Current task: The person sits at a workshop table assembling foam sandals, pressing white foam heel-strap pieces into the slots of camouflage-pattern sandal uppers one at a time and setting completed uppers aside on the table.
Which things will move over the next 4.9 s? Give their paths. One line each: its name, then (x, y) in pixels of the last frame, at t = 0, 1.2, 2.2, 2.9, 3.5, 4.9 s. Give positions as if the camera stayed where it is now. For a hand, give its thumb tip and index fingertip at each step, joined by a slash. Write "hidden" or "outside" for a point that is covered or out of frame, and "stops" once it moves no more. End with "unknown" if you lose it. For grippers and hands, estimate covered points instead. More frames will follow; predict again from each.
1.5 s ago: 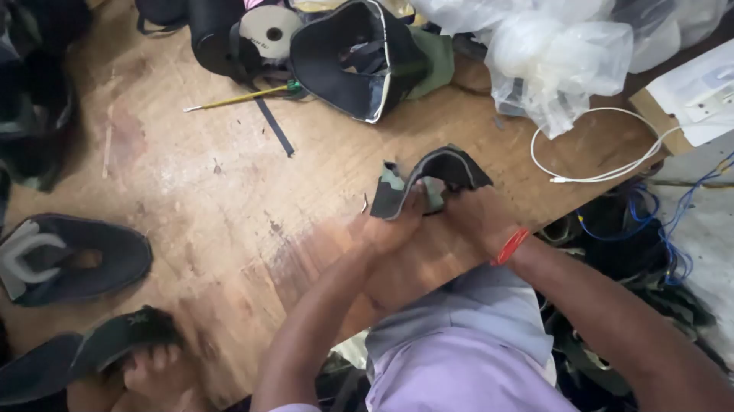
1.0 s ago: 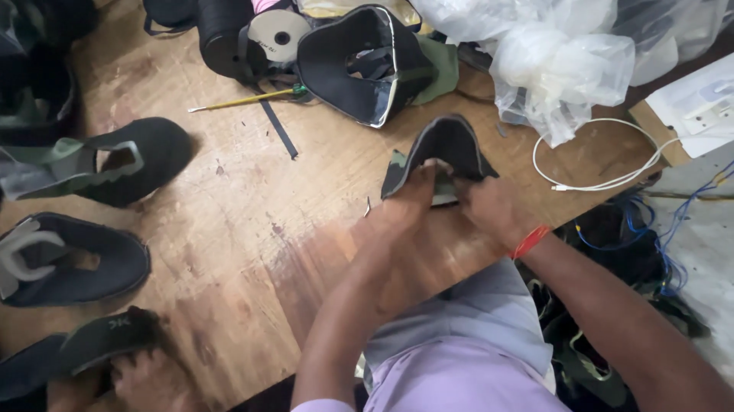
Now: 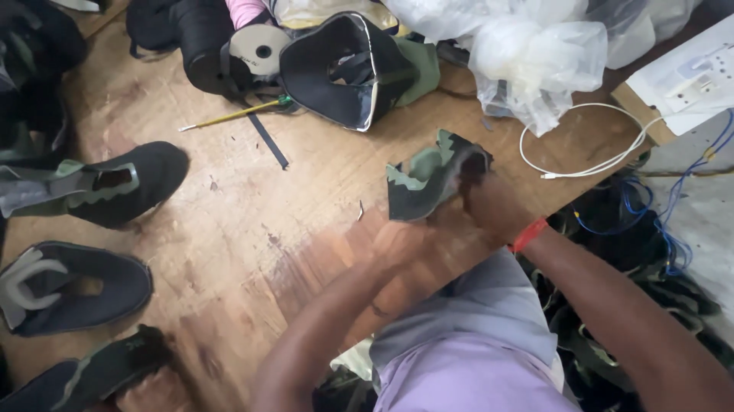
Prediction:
black and green camouflage shoe upper: (434, 177) (383, 172) (396, 178) (405, 173) (409, 182) (406, 181)
left hand: (429, 234)/(432, 233) (411, 181)/(413, 185) (414, 190)/(418, 164) (424, 181)/(427, 171) (414, 194)/(413, 175) (407, 207)/(407, 193)
right hand: (458, 208)/(460, 199) (416, 201)/(420, 190) (433, 187)/(424, 175) (442, 189)/(439, 180) (455, 196)/(454, 193) (438, 227)/(425, 196)

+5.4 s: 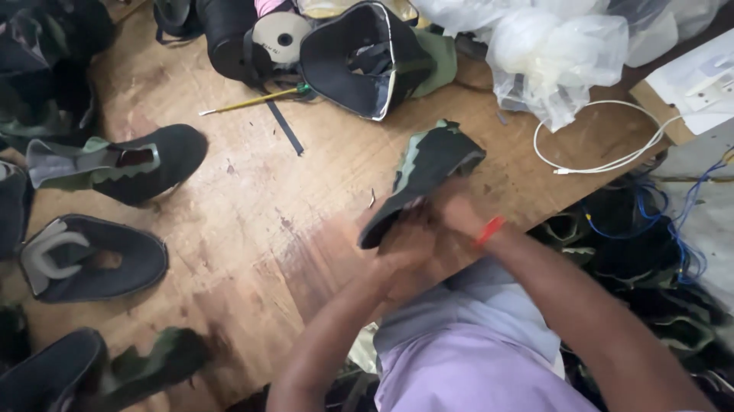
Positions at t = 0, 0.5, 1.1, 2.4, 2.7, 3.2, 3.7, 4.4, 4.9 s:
black and green camouflage shoe upper: (422, 177) (410, 186) (462, 169) (463, 166) (463, 161) (464, 164) (467, 166) (460, 176) (405, 177)
left hand: (435, 226)/(429, 209) (463, 218)/(455, 194) (445, 207)/(429, 181) (431, 190)/(435, 167) (428, 185)/(424, 174) (448, 214)/(440, 187) (465, 227)/(450, 188) (445, 207)/(458, 170) (389, 206)/(382, 192)
right hand: (430, 203)/(421, 190) (435, 178)/(427, 143) (456, 191)/(434, 173) (442, 156)/(441, 144) (451, 165)/(442, 156) (466, 181)/(451, 158) (463, 189)/(451, 177) (420, 214)/(411, 193) (407, 236)/(408, 181)

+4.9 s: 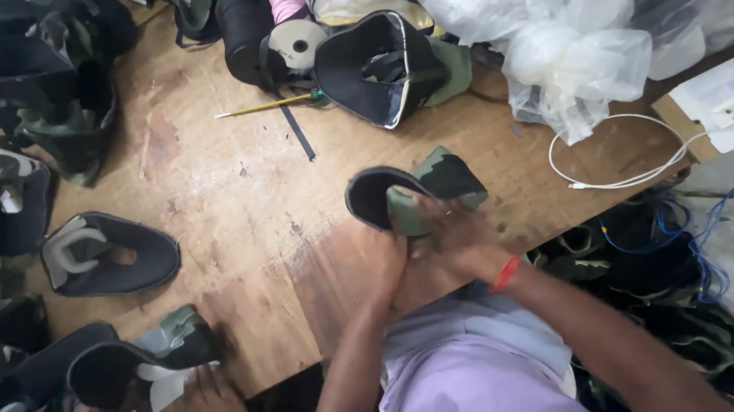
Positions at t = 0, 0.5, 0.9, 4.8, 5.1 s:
black and green camouflage shoe upper: (415, 192) (466, 196) (513, 178) (27, 170) (27, 170)
black and green camouflage shoe upper: hidden hidden hidden (164, 73) (290, 119)
left hand: (399, 220)/(392, 207) (435, 235)/(416, 203) (490, 239)/(467, 236) (114, 29)/outside (203, 111)/(195, 84)
right hand: (417, 250)/(418, 196) (451, 215)/(443, 202) (502, 221)/(501, 206) unknown

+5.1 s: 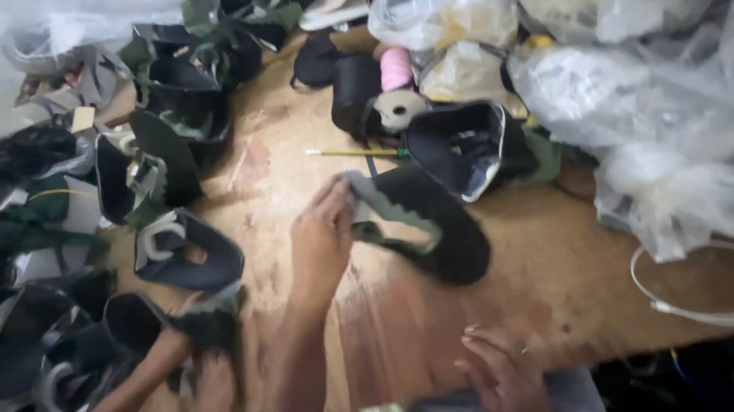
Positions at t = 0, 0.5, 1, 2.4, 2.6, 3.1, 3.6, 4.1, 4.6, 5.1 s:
black and green camouflage shoe upper: (419, 223) (509, 334) (481, 307) (509, 306) (525, 296) (536, 276) (536, 286) (535, 255) (552, 245) (556, 289)
left hand: (345, 202)/(344, 178) (459, 354)/(457, 331) (400, 343)/(408, 332) (513, 329)/(512, 294) (526, 347)/(511, 301) (512, 308)/(514, 294) (524, 330)/(529, 297) (543, 334)/(534, 311) (539, 327)/(533, 291) (539, 324)/(537, 306)
right hand: (457, 359)/(465, 332) (470, 364)/(475, 343) (425, 372)/(429, 329) (515, 360)/(503, 344) (531, 313)/(534, 301) (542, 318)/(549, 304) (547, 310)/(541, 303) (513, 283)/(511, 280) (529, 275)/(531, 269) (541, 300)/(537, 293)

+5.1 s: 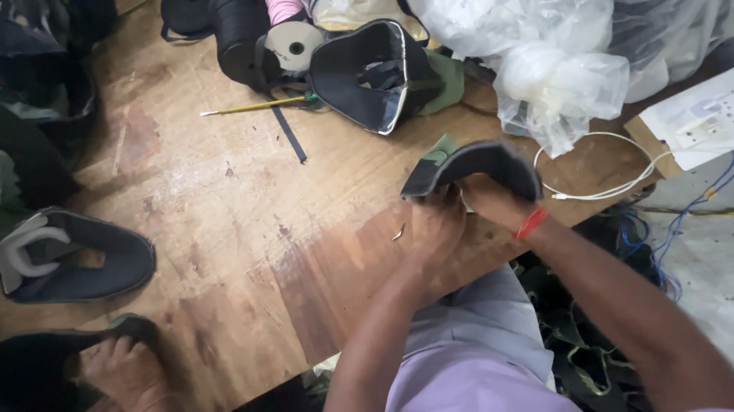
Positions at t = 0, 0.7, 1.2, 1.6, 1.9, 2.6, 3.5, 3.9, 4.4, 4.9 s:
black and green camouflage shoe upper: (470, 169) (464, 192) (464, 182) (437, 171) (461, 198) (444, 168) (449, 171) (453, 200) (449, 195) (460, 188)
left hand: (457, 201)/(455, 185) (461, 218)/(454, 201) (440, 214)/(437, 200) (421, 191)/(424, 184) (431, 235)/(430, 236) (444, 193)/(441, 181) (430, 206)/(435, 191) (423, 238)/(427, 216) (428, 251)/(420, 257) (442, 233)/(441, 228)
right hand: (458, 185)/(455, 180) (462, 200)/(453, 186) (455, 202)/(452, 192) (468, 219)/(459, 204) (462, 208)/(458, 187) (471, 210)/(464, 196) (463, 210)/(454, 184) (463, 226)/(449, 185) (449, 209)/(447, 183) (469, 204)/(462, 186)

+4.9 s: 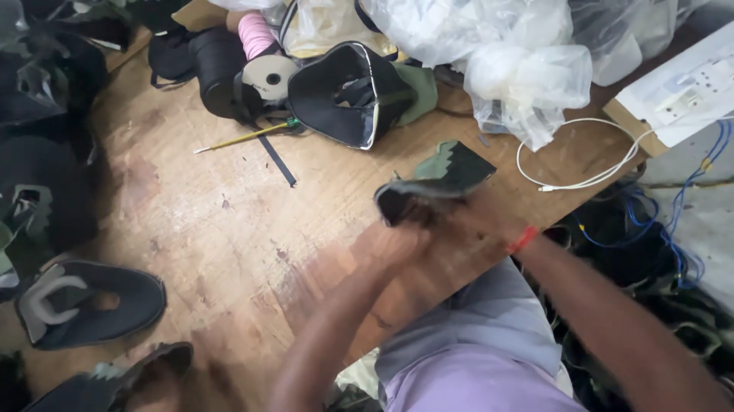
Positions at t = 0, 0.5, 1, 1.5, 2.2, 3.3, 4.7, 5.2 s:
black and green camouflage shoe upper: (436, 183) (369, 193) (379, 208) (392, 190) (401, 193) (415, 195) (460, 177) (459, 182)
left hand: (425, 230)/(425, 225) (387, 202)/(383, 183) (393, 198)/(387, 182) (408, 200)/(403, 170) (408, 199)/(407, 175) (425, 237)/(425, 207) (410, 193)/(415, 175) (413, 199)/(418, 180)
right hand: (445, 199)/(437, 181) (401, 193)/(406, 193) (411, 197)/(404, 188) (437, 194)/(426, 182) (435, 217)/(429, 200) (424, 206)/(413, 194) (444, 191)/(430, 173) (424, 196)/(419, 169)

